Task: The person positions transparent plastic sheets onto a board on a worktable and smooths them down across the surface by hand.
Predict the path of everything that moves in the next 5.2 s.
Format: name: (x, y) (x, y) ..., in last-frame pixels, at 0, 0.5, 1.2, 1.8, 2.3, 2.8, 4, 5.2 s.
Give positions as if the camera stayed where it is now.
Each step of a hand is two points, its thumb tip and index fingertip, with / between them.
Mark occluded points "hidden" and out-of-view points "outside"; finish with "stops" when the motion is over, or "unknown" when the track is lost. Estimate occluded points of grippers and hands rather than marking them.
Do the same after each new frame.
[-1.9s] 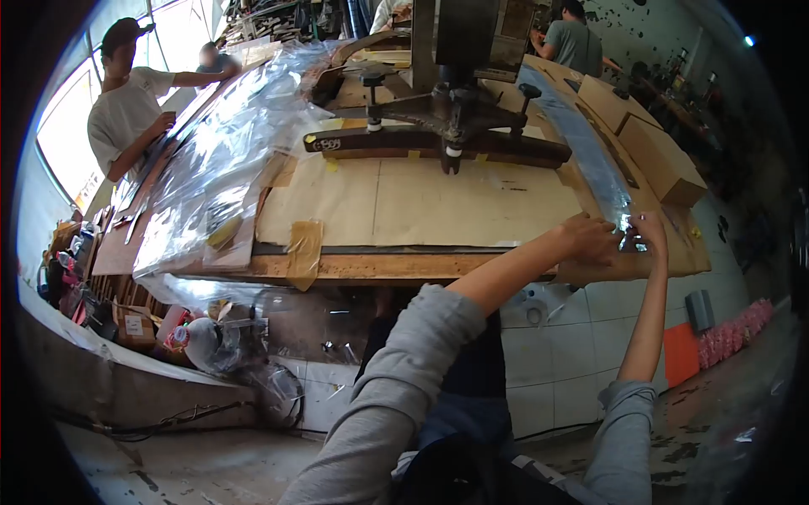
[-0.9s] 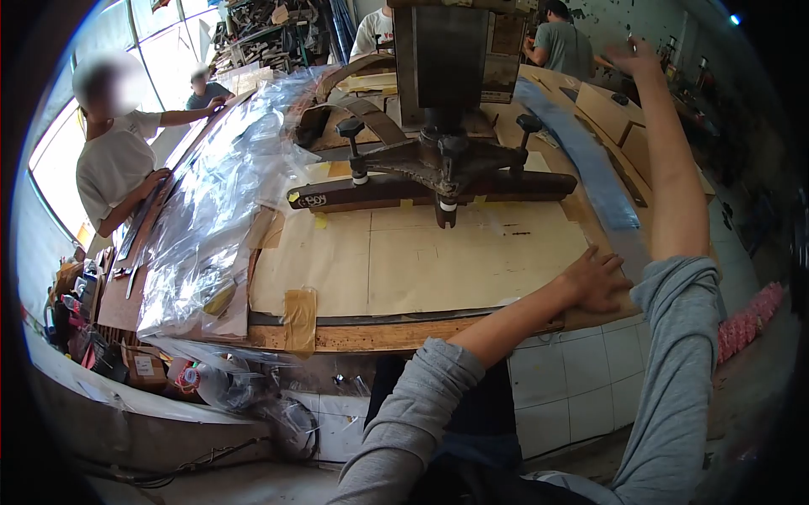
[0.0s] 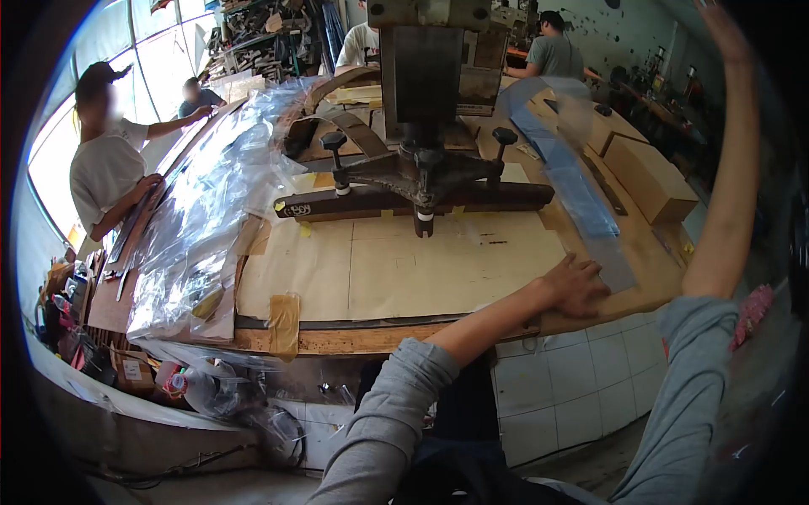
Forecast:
long transparent plastic sheet: (594, 82) (634, 243) (591, 240) (671, 178) (701, 394) (612, 282) (423, 426) (415, 362)
long transparent plastic sheet: hidden hidden (565, 198) (563, 183) (561, 180) (567, 213) stops
left hand: (598, 311)/(605, 287) (601, 203)/(604, 170) (602, 269)/(611, 244) (597, 208)/(575, 178) (593, 206)/(575, 190) (526, 201)/(536, 208) (439, 358)/(430, 321) (430, 304)/(424, 268)

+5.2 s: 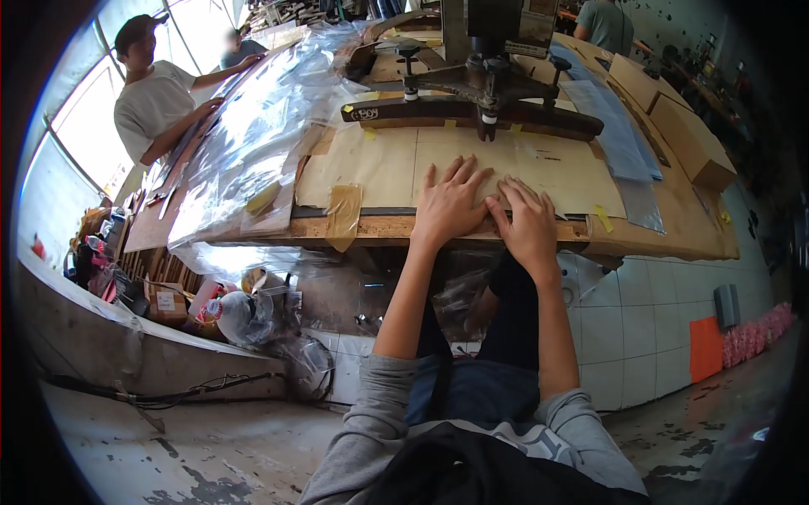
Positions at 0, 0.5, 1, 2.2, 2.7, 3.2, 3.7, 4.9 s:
right hand: (490, 201)/(505, 185) (500, 214)/(509, 189) (499, 210)/(508, 185) (502, 189)/(507, 169) (504, 189)/(507, 167) (503, 188)/(507, 167) (503, 188)/(507, 167) (511, 188)/(517, 173)

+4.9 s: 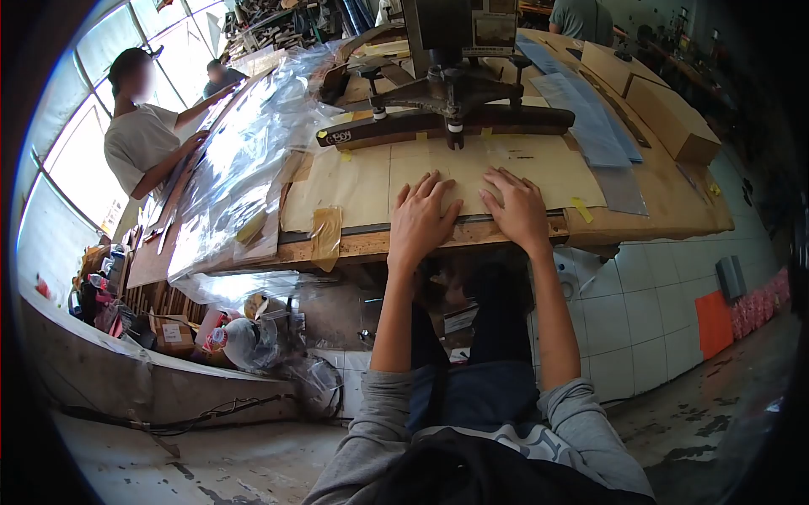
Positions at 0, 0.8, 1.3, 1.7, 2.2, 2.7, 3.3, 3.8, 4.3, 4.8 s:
long transparent plastic sheet: (458, 259) (461, 259) (459, 260) (460, 260) (463, 259) (467, 252) (469, 244) stops

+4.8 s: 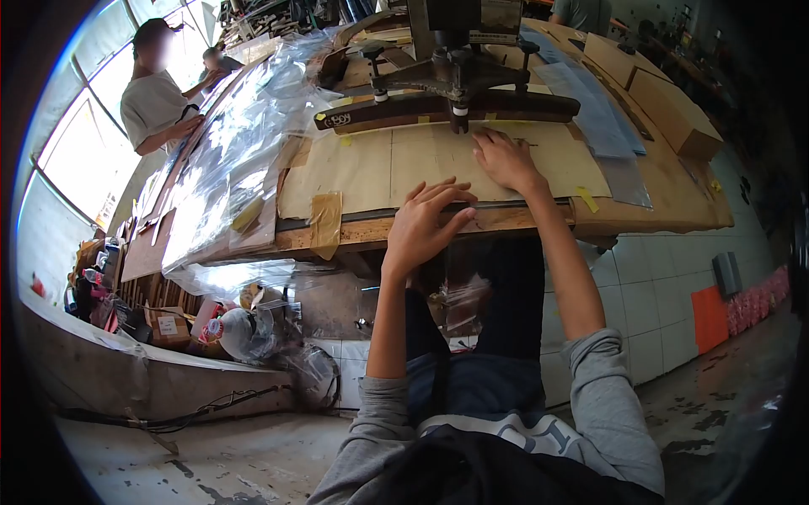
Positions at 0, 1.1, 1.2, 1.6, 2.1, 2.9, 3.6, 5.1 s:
left hand: (471, 213)/(468, 197) (467, 203)/(457, 189) (466, 202)/(455, 188) (457, 198)/(446, 177) (459, 199)/(437, 174) (458, 200)/(437, 172) (455, 196)/(437, 170) (454, 196)/(441, 176)
right hand: (477, 152)/(480, 135) (476, 139)/(477, 134) (475, 135)/(479, 135) (475, 166)/(484, 151) (470, 166)/(482, 146) unknown

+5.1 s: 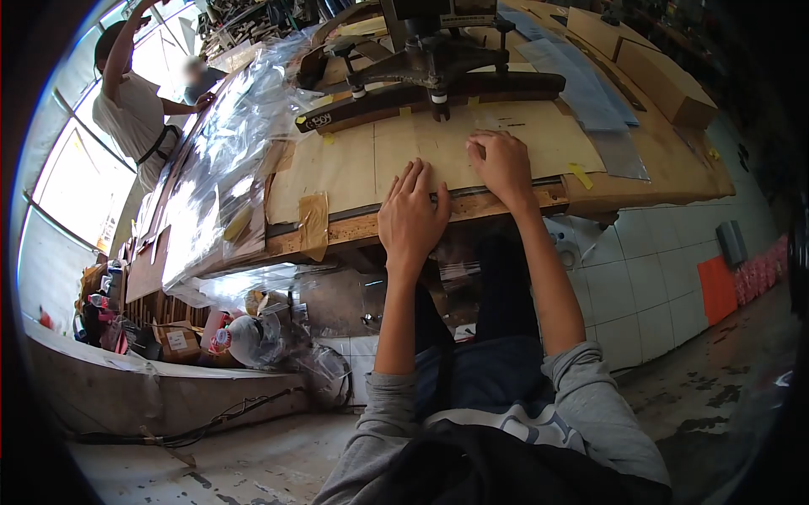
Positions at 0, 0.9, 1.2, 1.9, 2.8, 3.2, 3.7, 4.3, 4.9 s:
long transparent plastic sheet: (463, 215) (464, 215) (464, 216) (463, 216) (465, 210) (465, 206) (465, 225) (474, 228) (542, 291)
right hand: (469, 144)/(472, 143) (470, 146)/(472, 142) (470, 146)/(472, 142) (469, 146)/(471, 143) (473, 141)/(480, 134) (489, 132)/(491, 128) (480, 152)/(478, 133) (504, 134)/(496, 143) (637, 201)/(640, 171)

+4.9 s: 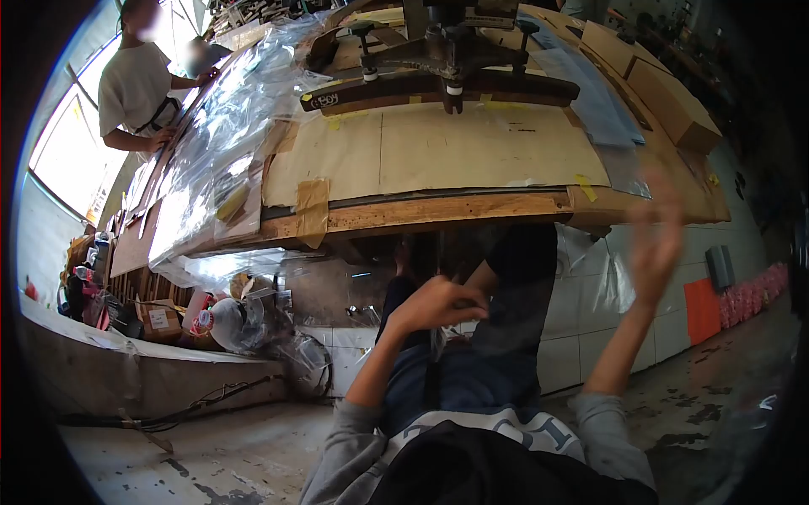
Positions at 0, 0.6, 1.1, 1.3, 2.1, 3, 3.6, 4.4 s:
long transparent plastic sheet: (544, 297) (503, 311) (505, 251) (490, 245) (484, 238) (509, 227) (490, 233) (463, 224)
left hand: (480, 316)/(478, 308) (353, 241)/(358, 221) (459, 138)/(457, 136) (473, 142)/(474, 136) (466, 172)/(462, 148) (478, 170)/(471, 137) (462, 152)/(458, 135) (481, 166)/(466, 134)
right hand: (646, 217)/(651, 189) (700, 324)/(683, 330) (523, 269)/(534, 239) (503, 256)/(503, 253) (486, 228)/(491, 216) (606, 320)/(612, 321) (483, 324)/(486, 330) (432, 275)/(432, 276)

